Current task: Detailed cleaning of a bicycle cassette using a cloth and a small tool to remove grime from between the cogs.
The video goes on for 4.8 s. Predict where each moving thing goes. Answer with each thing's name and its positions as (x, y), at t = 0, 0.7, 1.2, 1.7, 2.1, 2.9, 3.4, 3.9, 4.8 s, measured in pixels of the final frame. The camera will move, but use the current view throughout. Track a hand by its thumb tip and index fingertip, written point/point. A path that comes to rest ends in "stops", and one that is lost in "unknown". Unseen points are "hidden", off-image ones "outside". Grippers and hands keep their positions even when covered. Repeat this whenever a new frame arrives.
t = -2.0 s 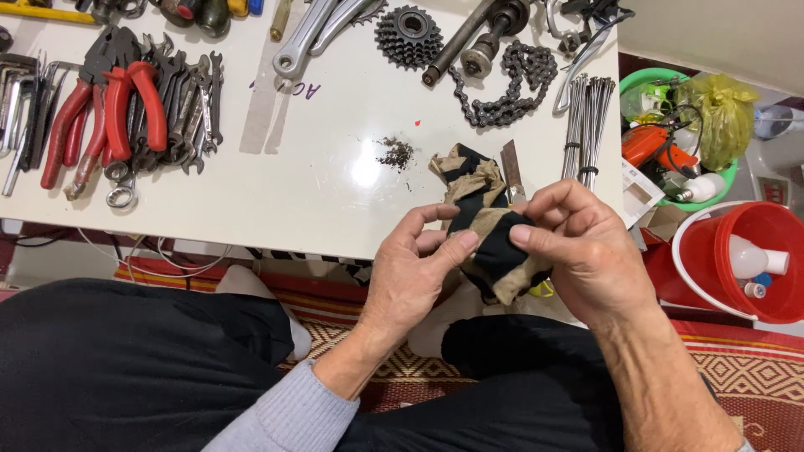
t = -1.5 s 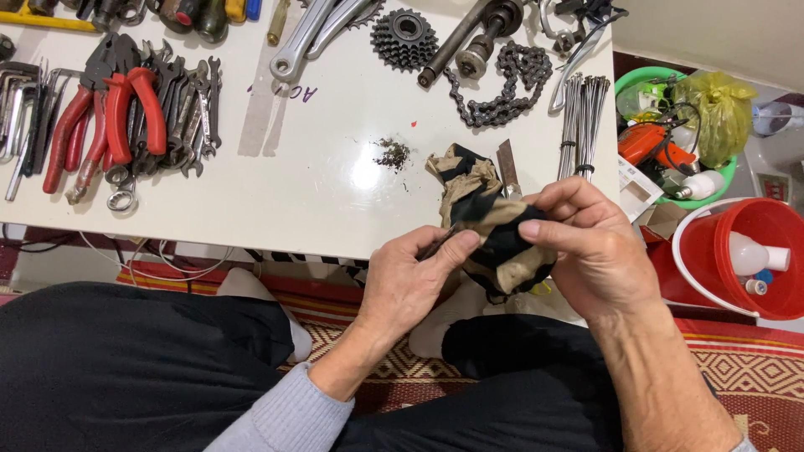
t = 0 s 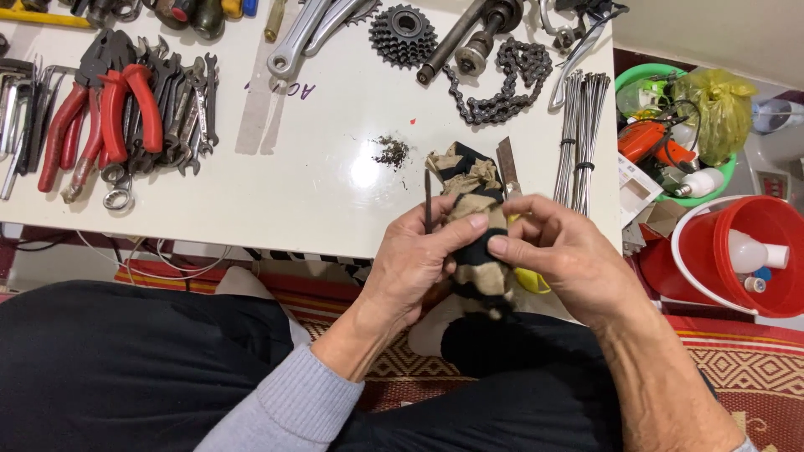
black and tan striped cloth: (475, 226) (510, 235) (501, 239) (505, 231) (500, 238) (490, 239) (484, 211) (498, 188) (562, 212)
black bicycle cassette: (403, 35) (403, 35) (403, 35) (403, 35) (403, 35) (403, 35) (403, 35) (403, 35) (424, 20)
small tool with brown handle: (428, 213) (441, 230) hidden hidden hidden hidden hidden hidden (611, 236)
left hand: (475, 223)/(480, 209) (478, 212)/(463, 234) (489, 225)/(485, 259) (487, 229)/(471, 250) (489, 220)/(478, 267) (481, 211)/(487, 196) (484, 211)/(480, 227) (504, 218)/(514, 211) (423, 8)/(394, 26)
right hand: (500, 248)/(496, 214) (542, 197)/(546, 185) (509, 207)/(511, 186) (539, 197)/(542, 161) (517, 208)/(512, 185) (500, 217)/(485, 216) (497, 205)/(483, 194) (536, 185)/(502, 181) (639, 151)/(603, 137)

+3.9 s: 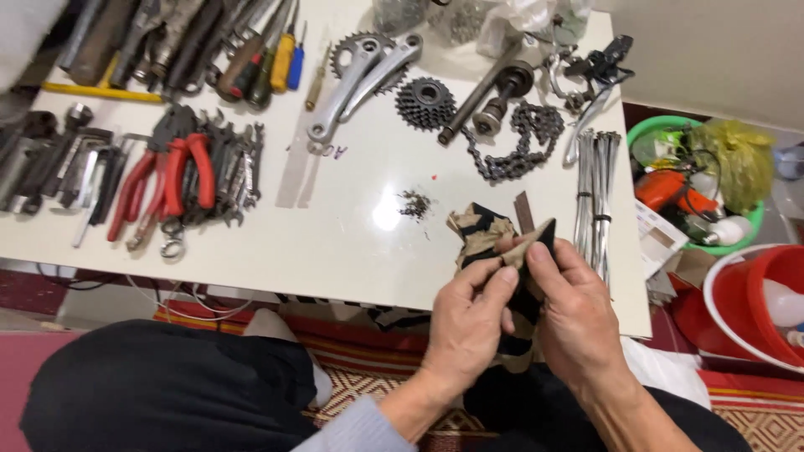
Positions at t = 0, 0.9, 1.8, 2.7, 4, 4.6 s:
black and tan striped cloth: (502, 249) (564, 270) (548, 273) (545, 280) (488, 289) (475, 296)
black bicycle cassette: (425, 103) (435, 98) (430, 108) (422, 127) (411, 228) (418, 237)
small tool with brown handle: hidden (612, 293) (596, 311) (594, 332) (525, 334) (521, 344)
left hand: (509, 276)/(521, 268) (433, 90)/(409, 105) (419, 96)/(408, 106) (427, 122)/(406, 118) (391, 230)/(393, 216) (399, 240)/(400, 224)
right hand: (536, 247)/(505, 242) (630, 215)/(598, 201) (585, 234)/(570, 225) (574, 242)/(555, 237) (475, 278)/(472, 253) (473, 274)/(467, 259)

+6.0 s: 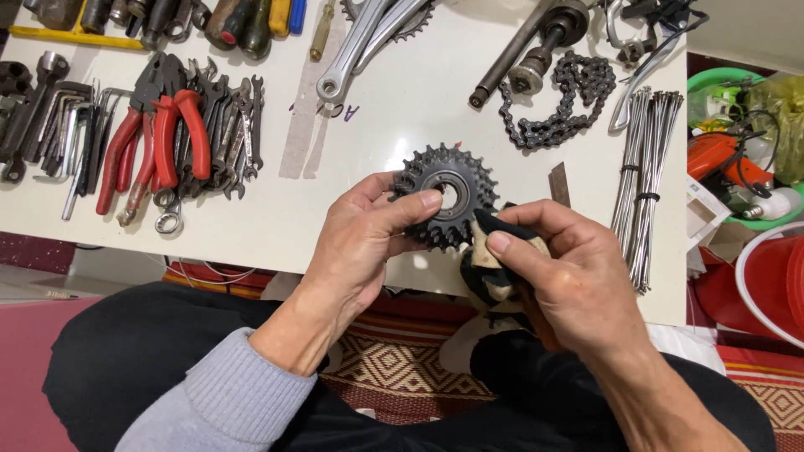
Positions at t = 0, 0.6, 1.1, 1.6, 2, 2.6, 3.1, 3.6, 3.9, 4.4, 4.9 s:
black and tan striped cloth: (492, 264) (480, 268) (478, 269) (477, 286) (491, 268) (499, 253) (493, 248) (488, 251) (490, 244) (489, 247) (493, 236)
black bicycle cassette: (443, 197) (442, 196) (440, 195) (442, 180) (436, 189) (440, 188) (436, 181) stops
small tool with brown handle: (538, 320) (524, 331) (528, 333) (534, 342) (541, 312) hidden hidden hidden hidden hidden hidden
left hand: (426, 203)/(425, 180) (425, 198)/(421, 181) (426, 199)/(421, 179) (426, 183)/(422, 176) (420, 187)/(425, 188) (438, 205)/(422, 176) (437, 200)/(419, 175) (435, 202)/(415, 175) (433, 200)/(417, 177) (431, 199)/(413, 178) (446, 195)/(414, 183)
right hand: (497, 244)/(489, 228) (482, 252)/(477, 238) (483, 254)/(476, 237) (477, 256)/(471, 248) (498, 246)/(495, 215) (495, 242)/(488, 219) (495, 224)/(495, 205) (484, 235)/(477, 216) (489, 226)/(481, 205) (484, 228)/(478, 212) (489, 214)/(486, 199)

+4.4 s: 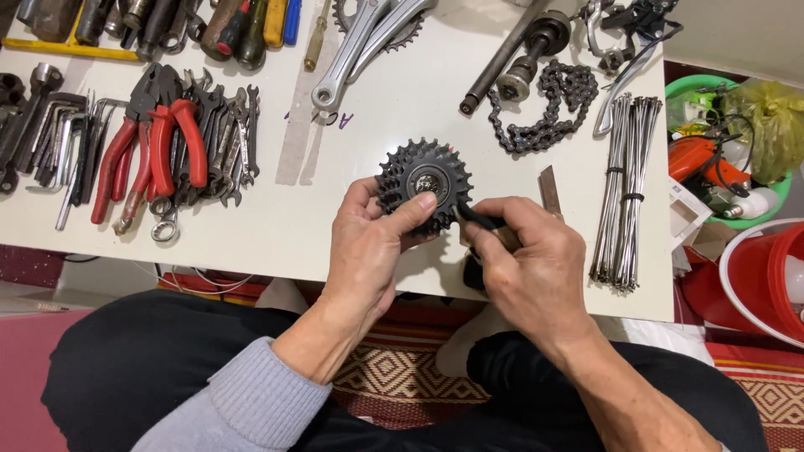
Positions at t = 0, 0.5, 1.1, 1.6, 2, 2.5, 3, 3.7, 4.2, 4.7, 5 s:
left hand: (423, 203)/(406, 183) (437, 199)/(407, 188) (432, 200)/(405, 189) (426, 196)/(407, 186) (419, 187)/(407, 187) (431, 193)/(409, 185) (429, 191)/(409, 185) (420, 192)/(401, 190) (430, 197)/(405, 188) (430, 199)/(407, 192) (414, 198)/(410, 190)
right hand: (475, 230)/(469, 215) (479, 217)/(477, 202) (466, 231)/(466, 217) (485, 233)/(480, 220) (479, 238)/(471, 224) (479, 229)/(478, 215) (481, 211)/(480, 199) (471, 235)/(464, 218) (478, 226)/(468, 210) (477, 236)/(469, 217) (476, 236)/(470, 210)

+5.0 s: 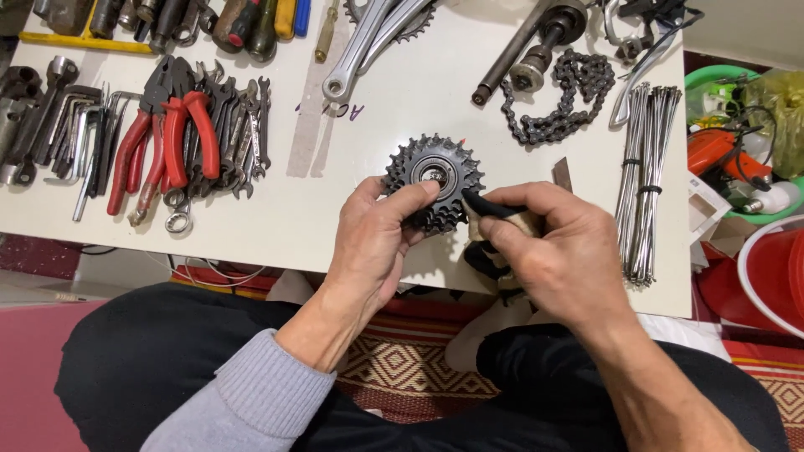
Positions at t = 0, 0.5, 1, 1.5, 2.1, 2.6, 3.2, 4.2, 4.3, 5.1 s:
black and tan striped cloth: (487, 245) (499, 251) (502, 249) (499, 264) (506, 233) (513, 235) (505, 220) (527, 233) (528, 234) (509, 218)
black bicycle cassette: (433, 182) (427, 191) (434, 195) (434, 193) (440, 200) (445, 210) (446, 216) (452, 230) stops
left hand: (425, 190)/(420, 183) (402, 183)/(424, 178) (408, 184)/(429, 179) (407, 182)/(428, 178) (412, 184)/(432, 184) (423, 190)/(441, 190) (433, 200)/(441, 199) (432, 205)/(448, 211) (431, 204)/(447, 211) (436, 206)/(452, 207)
right hand: (488, 229)/(482, 203) (496, 239)/(485, 217) (504, 226)/(498, 209) (517, 214)/(498, 205) (519, 211)/(512, 188) (516, 213)/(507, 192) (515, 229)/(497, 212) (541, 226)/(527, 209) (540, 226)/(528, 206) (517, 246)/(507, 233)

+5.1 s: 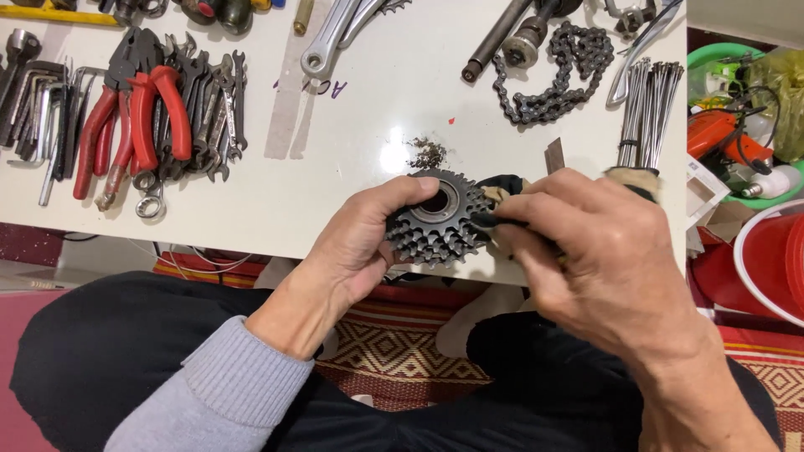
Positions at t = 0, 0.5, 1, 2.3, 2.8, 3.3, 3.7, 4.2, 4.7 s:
black and tan striped cloth: (502, 203) (495, 199) (493, 204) (503, 223) (493, 222) (495, 219) (482, 212) (495, 211) (488, 214)
black bicycle cassette: (438, 216) (433, 208) (432, 213) (436, 191) (441, 196) (422, 180) (428, 171) stops
left hand: (425, 190)/(442, 190) (426, 191)/(436, 191) (426, 194)/(436, 194) (440, 225)/(439, 171) (434, 223)/(441, 175) (426, 217)/(428, 160) (419, 191)/(442, 153) (421, 204)/(437, 147) (424, 200)/(440, 152)
right hand: (511, 234)/(500, 219) (496, 240)/(488, 226) (495, 235)/(489, 223) (520, 223)/(515, 201) (519, 220)/(503, 213) (512, 201)/(488, 194) (513, 189)/(493, 183) (516, 194)/(494, 179) (505, 192)/(482, 187)

